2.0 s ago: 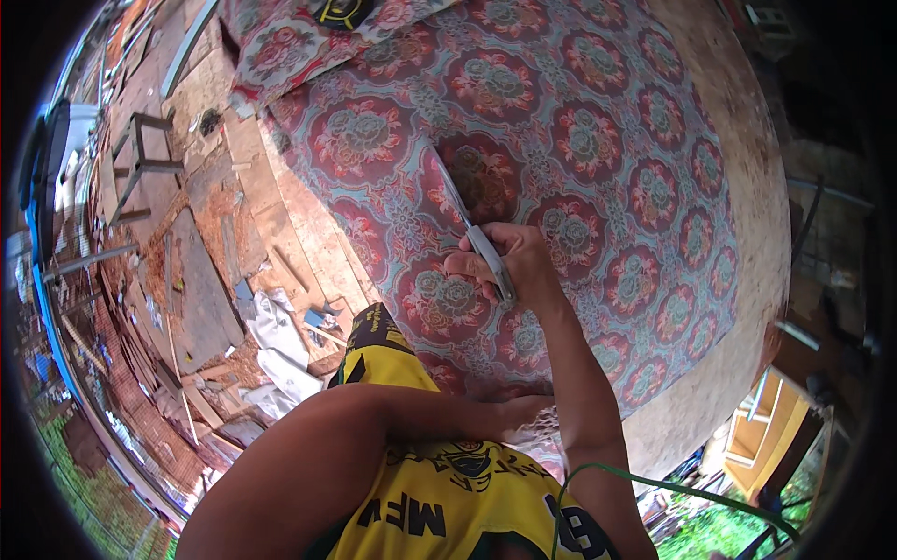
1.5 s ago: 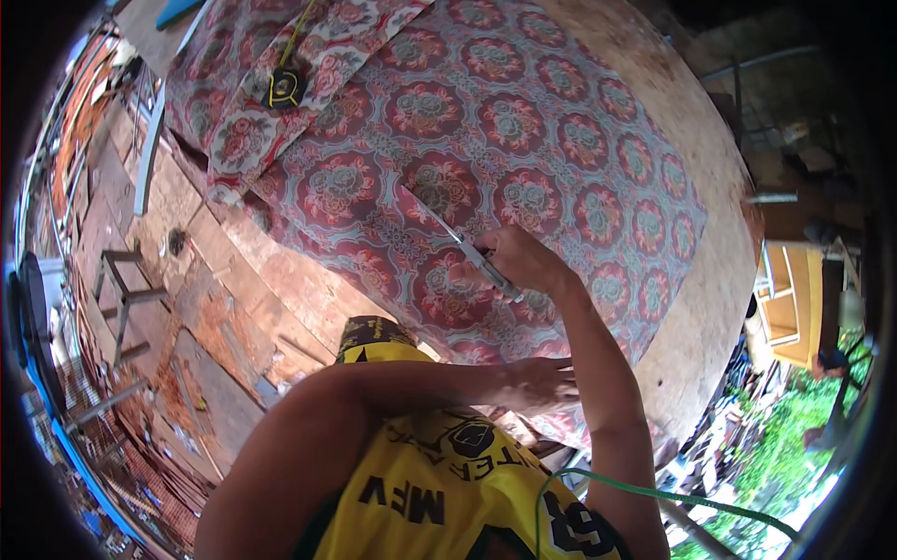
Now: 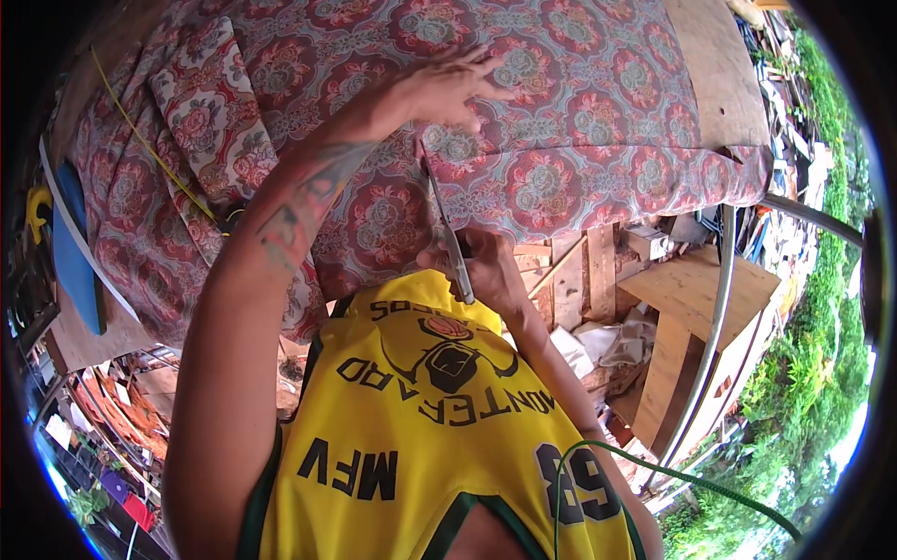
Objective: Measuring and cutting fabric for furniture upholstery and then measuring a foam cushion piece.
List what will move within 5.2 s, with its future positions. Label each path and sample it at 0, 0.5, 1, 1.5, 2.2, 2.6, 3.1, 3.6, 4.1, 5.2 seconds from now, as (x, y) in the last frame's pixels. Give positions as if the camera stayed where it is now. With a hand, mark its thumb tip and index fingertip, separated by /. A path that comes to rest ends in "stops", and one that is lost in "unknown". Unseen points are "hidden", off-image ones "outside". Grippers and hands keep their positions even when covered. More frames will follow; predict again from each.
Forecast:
large metal scissors: (448, 232) (439, 240) (439, 235) (442, 239) (456, 232) (454, 232) (452, 227) (449, 219) (449, 205) (442, 183)
left hand: (472, 130)/(507, 97) (467, 135)/(523, 101) (407, 118)/(400, 78) (410, 166)/(390, 117) (420, 168)/(394, 111) stops
right hand: (421, 262)/(443, 258) (419, 262)/(434, 249) (424, 259)/(435, 249) (426, 265)/(438, 251) (429, 257)/(446, 251) (428, 256)/(441, 250) (425, 250)/(439, 247) (423, 242)/(437, 241) (421, 226)/(437, 233) (413, 198)/(426, 203)

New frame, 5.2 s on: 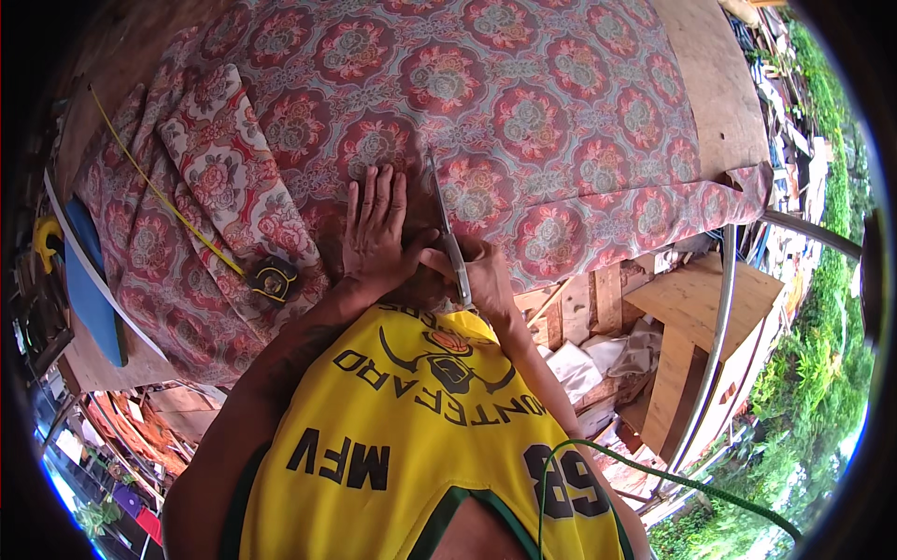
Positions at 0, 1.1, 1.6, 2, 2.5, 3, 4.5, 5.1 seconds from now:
large metal scissors: (450, 237) (454, 232) (458, 226) (460, 229) (448, 247) (453, 240) (451, 218) (441, 186)
right hand: (425, 255)/(436, 253) (438, 247)/(449, 262) (443, 248)/(459, 264) (441, 252)/(455, 264) (433, 260)/(448, 259) (438, 258)/(446, 243) (428, 247)/(443, 233) (418, 215)/(436, 204)

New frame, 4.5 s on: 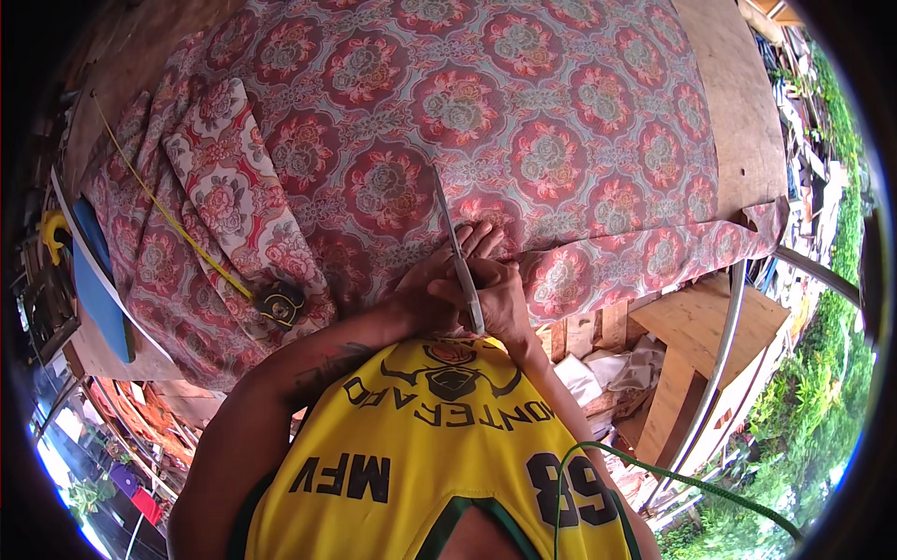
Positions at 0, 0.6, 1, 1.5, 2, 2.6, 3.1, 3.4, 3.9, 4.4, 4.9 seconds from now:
large metal scissors: (458, 258) (450, 223) (442, 188) (438, 154) (427, 114) (427, 107) (423, 92) (421, 89) (412, 47) (411, 22) outside
left hand: (486, 305)/(508, 256) (481, 314)/(483, 274) (479, 316)/(488, 274) (488, 314)/(490, 272) (491, 316)/(496, 270) (463, 233)/(465, 174) (466, 239)/(464, 174) (465, 237)/(458, 183) (469, 237)/(471, 172) (472, 231)/(481, 165) unknown
right hand: (434, 287)/(450, 271) (425, 253)/(444, 241) (414, 215)/(433, 210) (409, 179)/(429, 189) (399, 133)/(422, 159) (402, 137)/(422, 154) (399, 119)/(417, 141) (393, 122)/(415, 133) (389, 75)/(410, 101) (389, 45)/(407, 70) (385, 22)/(399, 44)

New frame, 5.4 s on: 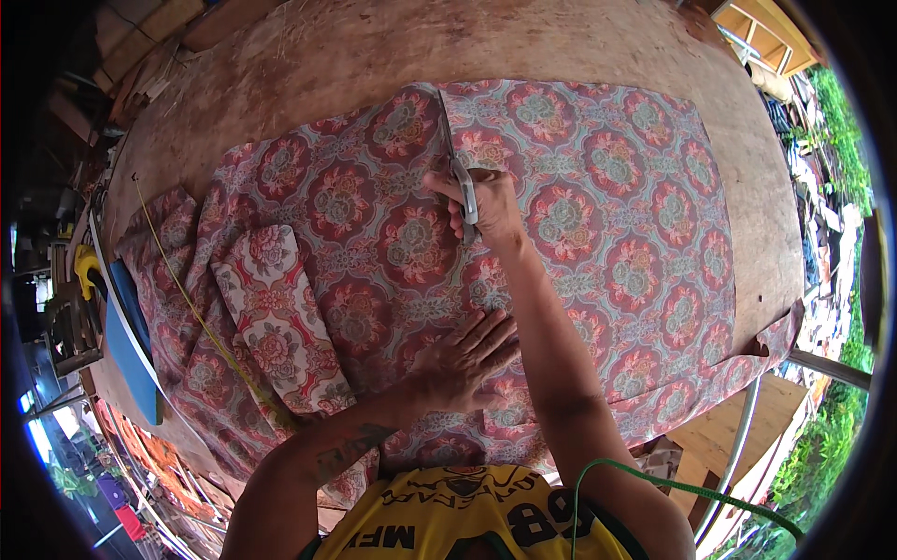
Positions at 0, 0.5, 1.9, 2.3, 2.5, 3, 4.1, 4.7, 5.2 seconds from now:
large metal scissors: (457, 164) (451, 144) (724, 360) (734, 341) (736, 362) hidden hidden hidden hidden
red and grey floral fabric piece: (603, 276) (603, 276) (611, 306) (608, 279) (621, 313) (683, 259) hidden outside outside
right hand: (432, 175)/(449, 194) (427, 148)/(447, 173) (710, 383)/(717, 377) (713, 352)/(716, 355) (690, 361)/(718, 347) (700, 338)/(716, 299) unknown

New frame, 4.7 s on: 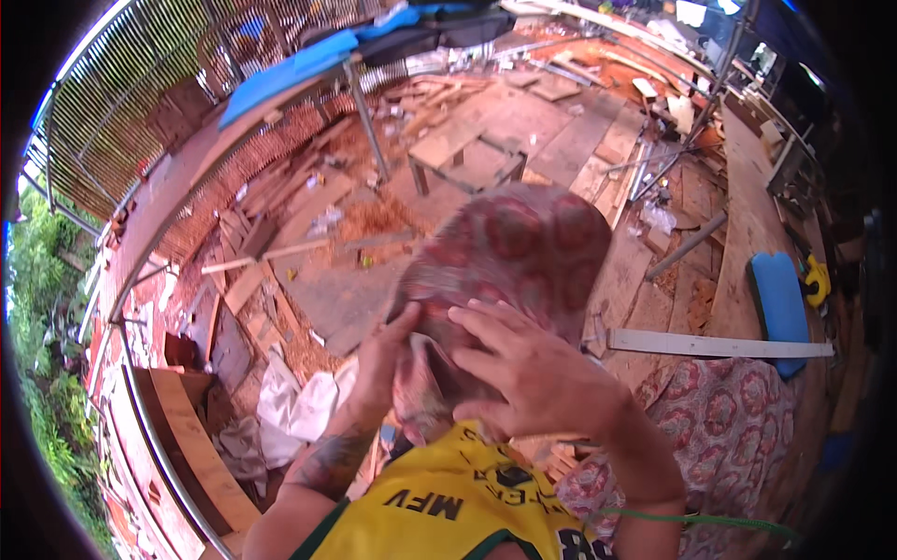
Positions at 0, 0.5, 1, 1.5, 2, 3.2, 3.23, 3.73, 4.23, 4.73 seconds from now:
red and grey floral fabric piece: (498, 287) (402, 307) (406, 160) (365, 37) (381, 40) (362, 42) stops
left hand: (417, 306)/(435, 294) (365, 260)/(373, 260) (367, 108)/(378, 108) outside (396, 48)/(400, 43) (451, 189)/(450, 192) (449, 186)/(448, 189) (460, 171)/(455, 173) (486, 173)/(481, 178) (508, 161)/(504, 170)
right hand: (477, 398)/(468, 347) (533, 349)/(541, 343) (559, 294)/(562, 300) (541, 252)/(544, 260) (516, 216)/(522, 225) (562, 312)/(555, 323) (567, 308)/(559, 321) (568, 283)/(558, 291) (630, 245)/(627, 249) (626, 154)/(628, 156)

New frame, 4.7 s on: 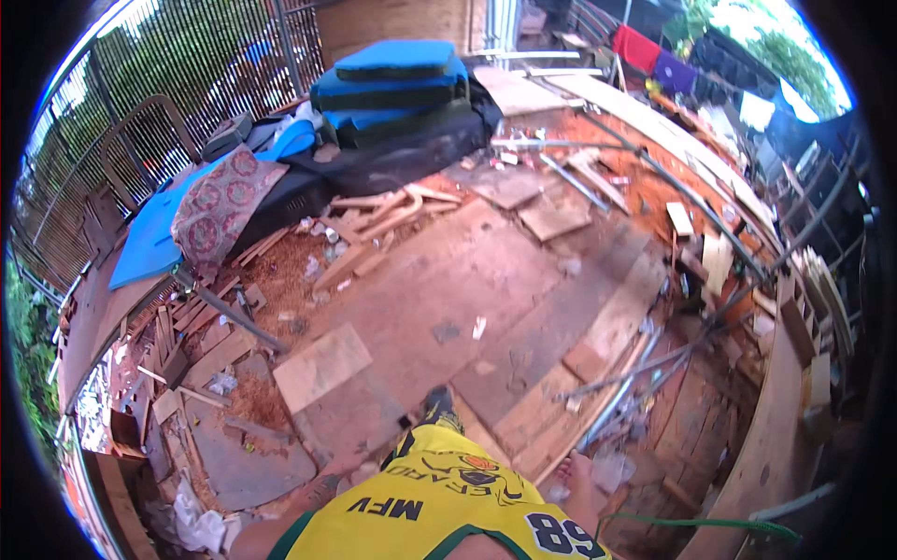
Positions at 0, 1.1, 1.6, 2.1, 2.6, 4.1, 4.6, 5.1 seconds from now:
small blue foam cushion: (397, 59) (392, 60) (394, 50) (230, 121) (241, 159) hidden hidden hidden
large blue foam cushion: (388, 88) (388, 88) (388, 88) (388, 88) (379, 66) (257, 251) (375, 511) outside
left hand: (367, 453)/(364, 457) (382, 51)/(373, 78) (382, 36)/(382, 47) (247, 142)/(222, 143) (302, 120)/(304, 135) (379, 358)/(343, 375) (580, 512)/(557, 529) outside
right hand: (571, 450)/(569, 457) (513, 141)/(513, 149) (518, 89)/(520, 97) (475, 64)/(477, 79) (467, 68)/(463, 84) (326, 180)/(305, 184) (276, 328)/(264, 339) (253, 458)/(260, 460)

